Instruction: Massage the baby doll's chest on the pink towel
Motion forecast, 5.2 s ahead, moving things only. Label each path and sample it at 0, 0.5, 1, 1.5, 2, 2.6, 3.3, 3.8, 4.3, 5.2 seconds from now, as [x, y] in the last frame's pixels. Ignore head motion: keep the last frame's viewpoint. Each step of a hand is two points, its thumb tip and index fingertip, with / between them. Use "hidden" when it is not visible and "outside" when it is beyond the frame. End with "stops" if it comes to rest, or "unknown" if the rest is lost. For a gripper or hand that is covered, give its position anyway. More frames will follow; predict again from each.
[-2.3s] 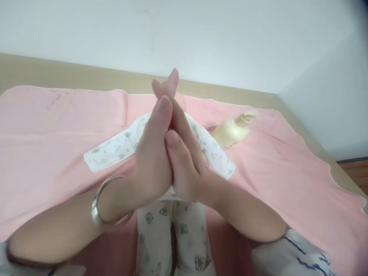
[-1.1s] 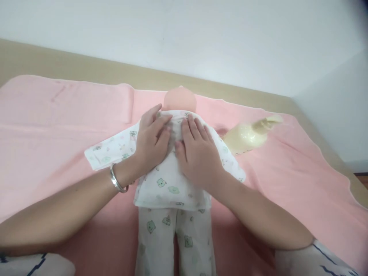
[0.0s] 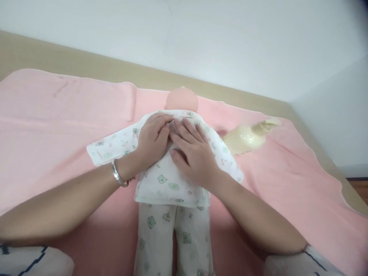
left hand: [166, 125]/[176, 123] [165, 122]/[175, 123] [166, 123]/[175, 122] [166, 121]/[176, 123] [175, 131]/[176, 116] [171, 132]/[170, 117] [176, 145]/[179, 125] [174, 134]/[175, 118] [173, 133]/[173, 118] [173, 135]/[171, 116]
right hand: [173, 150]/[167, 131] [161, 164]/[162, 137] [179, 140]/[180, 120] [168, 155]/[164, 130] [182, 134]/[183, 115] [179, 146]/[182, 127] [185, 135]/[186, 117] [180, 143]/[182, 128] [180, 139]/[180, 120] [180, 145]/[177, 129]

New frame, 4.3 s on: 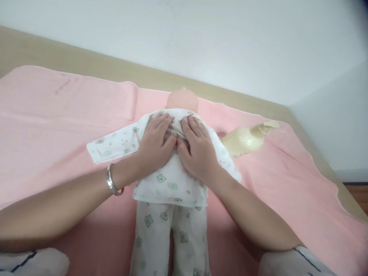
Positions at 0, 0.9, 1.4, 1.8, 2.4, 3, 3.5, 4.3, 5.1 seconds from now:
left hand: [173, 133]/[173, 118] [173, 135]/[171, 116] [178, 147]/[177, 127] [177, 146]/[176, 125] [178, 148]/[177, 121] [175, 146]/[177, 122] [176, 147]/[171, 113] [175, 147]/[166, 107] [173, 138]/[173, 117]
right hand: [180, 139]/[180, 121] [179, 145]/[177, 129] [187, 137]/[184, 124] [185, 139]/[181, 125] [185, 141]/[182, 130] [183, 138]/[181, 121] [183, 138]/[182, 120] [183, 138]/[182, 120] [180, 146]/[180, 128]

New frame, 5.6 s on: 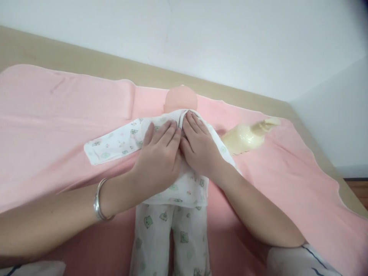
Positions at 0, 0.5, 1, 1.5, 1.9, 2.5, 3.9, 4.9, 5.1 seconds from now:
left hand: [177, 146]/[182, 129] [171, 135]/[171, 118] [179, 144]/[178, 128] [175, 135]/[174, 121] [176, 134]/[175, 118] [175, 135]/[175, 118] [174, 136]/[175, 119] [171, 130]/[172, 118] [172, 130]/[171, 117]
right hand: [183, 135]/[182, 116] [181, 147]/[181, 130] [185, 132]/[183, 118] [180, 150]/[182, 131] [182, 138]/[180, 120] [181, 138]/[179, 119] [180, 140]/[180, 120] [176, 146]/[177, 125] [178, 141]/[176, 124]

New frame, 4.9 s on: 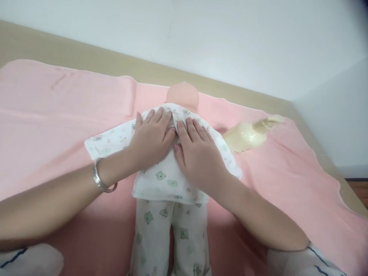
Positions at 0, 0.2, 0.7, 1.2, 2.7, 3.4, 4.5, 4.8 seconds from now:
left hand: [172, 127]/[172, 115] [172, 127]/[172, 114] [174, 127]/[174, 114] [174, 128]/[173, 113] [177, 136]/[177, 120] [173, 126]/[172, 113] stops
right hand: [176, 143]/[178, 122] [179, 138]/[177, 121] [184, 131]/[179, 114] [183, 131]/[179, 114] [183, 132]/[180, 115] [176, 150]/[177, 128] [178, 138]/[178, 117] [178, 139]/[177, 117]

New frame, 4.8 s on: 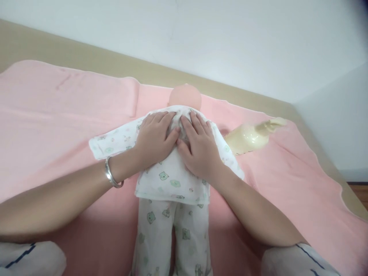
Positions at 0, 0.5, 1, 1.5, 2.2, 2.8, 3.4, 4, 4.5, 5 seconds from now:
left hand: [177, 126]/[176, 115] [181, 138]/[181, 124] [177, 127]/[175, 114] [179, 137]/[178, 125] [178, 128]/[175, 114] [178, 127]/[175, 112] [176, 128]/[178, 116] [178, 131]/[179, 114] [182, 139]/[177, 121] [293, 99]/[284, 106]
right hand: [181, 140]/[180, 118] [186, 133]/[184, 115] [181, 145]/[184, 127] [184, 133]/[190, 112] [177, 146]/[188, 125] [199, 124]/[198, 102] [188, 135]/[184, 117] [204, 124]/[201, 103] [204, 124]/[198, 103] [292, 82]/[286, 70]

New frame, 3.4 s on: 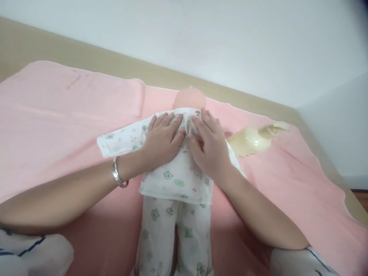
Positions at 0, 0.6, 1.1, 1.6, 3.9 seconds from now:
left hand: [181, 129]/[183, 117] [183, 132]/[184, 115] [187, 139]/[182, 122] [295, 104]/[286, 110] unknown
right hand: [193, 135]/[188, 119] [209, 125]/[206, 105] [209, 125]/[203, 105] [295, 88]/[289, 76] unknown

